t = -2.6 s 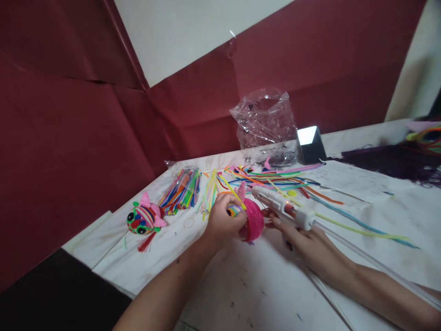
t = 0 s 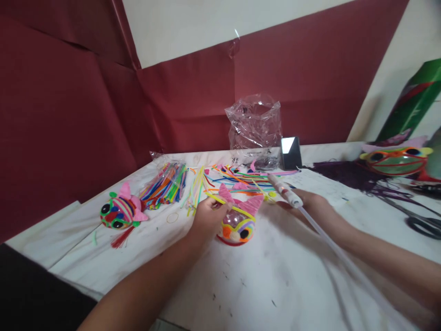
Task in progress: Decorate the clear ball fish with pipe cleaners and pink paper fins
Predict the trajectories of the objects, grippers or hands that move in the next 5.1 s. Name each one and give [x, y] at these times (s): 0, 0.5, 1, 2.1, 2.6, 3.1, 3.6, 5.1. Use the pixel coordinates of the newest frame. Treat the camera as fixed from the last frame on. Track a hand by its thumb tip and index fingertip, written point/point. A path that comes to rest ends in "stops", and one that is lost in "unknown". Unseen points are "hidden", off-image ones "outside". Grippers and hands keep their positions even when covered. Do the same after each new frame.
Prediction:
clear ball fish with pink fins and yellow pipe cleaner trim: [236, 222] [243, 226] [246, 228] [250, 228] [250, 228] [251, 226] [257, 224] [262, 226]
white hot glue gun: [287, 194] [337, 201] [341, 208] stops
left hand: [234, 204]/[228, 206] [240, 208]/[230, 209] [239, 211]/[231, 214] [237, 208]/[230, 212] [236, 210]/[230, 211] [239, 212]/[244, 210] [249, 221]/[245, 198] [254, 232]/[249, 204]
right hand: [281, 205]/[284, 206] [338, 207]/[350, 214] [343, 193]/[339, 197] [278, 243]/[262, 221] [278, 245]/[265, 219] [272, 245]/[262, 216] [269, 245]/[271, 208] [279, 225]/[268, 204]

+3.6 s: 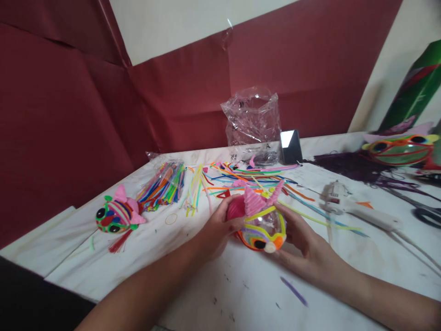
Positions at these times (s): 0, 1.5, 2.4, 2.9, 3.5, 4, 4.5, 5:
clear ball fish with pink fins and yellow pipe cleaner trim: [258, 223] [263, 226] [263, 229] [260, 224] [241, 206] [243, 209] [248, 213] [248, 215]
white hot glue gun: [347, 204] [347, 204] [347, 204] [347, 204] [342, 197] [383, 178] [338, 243] [331, 238]
left hand: [248, 221]/[244, 196] [255, 232]/[248, 202] [265, 254]/[248, 202] [260, 234]/[247, 199] [246, 215]/[235, 191] [247, 221]/[228, 192] [255, 230]/[234, 195] [257, 232]/[234, 195]
right hand: [271, 245]/[271, 206] [280, 224]/[268, 202] [276, 223]/[265, 208] [279, 219]/[260, 209] [361, 201]/[358, 200] [369, 191]/[360, 193] [329, 251]/[315, 247] [328, 250]/[312, 255]

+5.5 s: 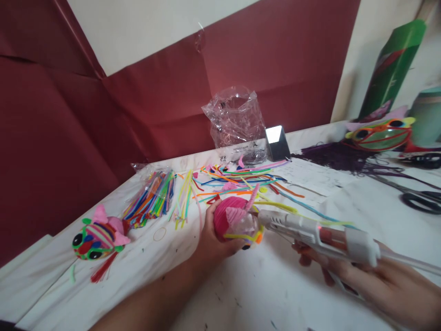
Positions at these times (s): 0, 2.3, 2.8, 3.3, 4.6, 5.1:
right hand: [318, 255]/[306, 257] [313, 248]/[303, 252] [310, 250]/[304, 257] unknown

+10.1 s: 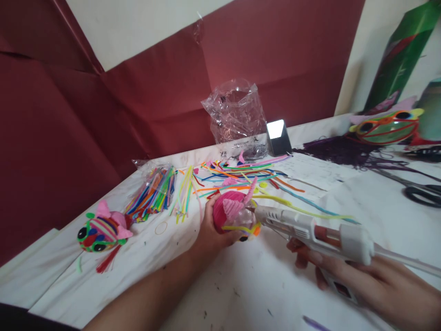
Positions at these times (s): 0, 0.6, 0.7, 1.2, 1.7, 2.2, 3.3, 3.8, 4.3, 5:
right hand: [313, 244]/[304, 263] [311, 245]/[300, 262] [310, 241]/[298, 255] [305, 238]/[297, 250] [307, 253]/[295, 255] [308, 252]/[300, 269] [308, 250]/[301, 264] [308, 245]/[303, 265] stops

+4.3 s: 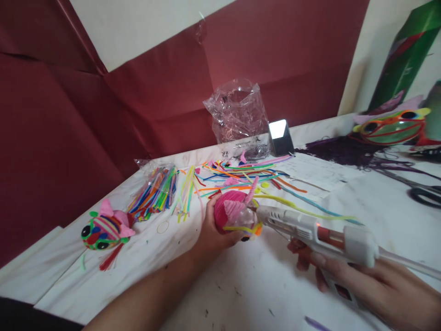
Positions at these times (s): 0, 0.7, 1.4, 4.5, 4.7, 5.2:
clear ball fish with pink fins and yellow pipe cleaner trim: [236, 214] [236, 214] [237, 215] [229, 218] [229, 217] [233, 223]
white hot glue gun: [319, 234] [319, 234] [318, 237] [289, 238] stops
left hand: [246, 234]/[223, 196] [246, 234]/[223, 197] [246, 235]/[223, 197] [221, 229]/[224, 202] [221, 236]/[221, 195] unknown
right hand: [310, 245]/[302, 262] [310, 245]/[303, 263] [309, 254]/[299, 262] [311, 225]/[291, 216] [275, 214]/[260, 209] [266, 219]/[248, 211]

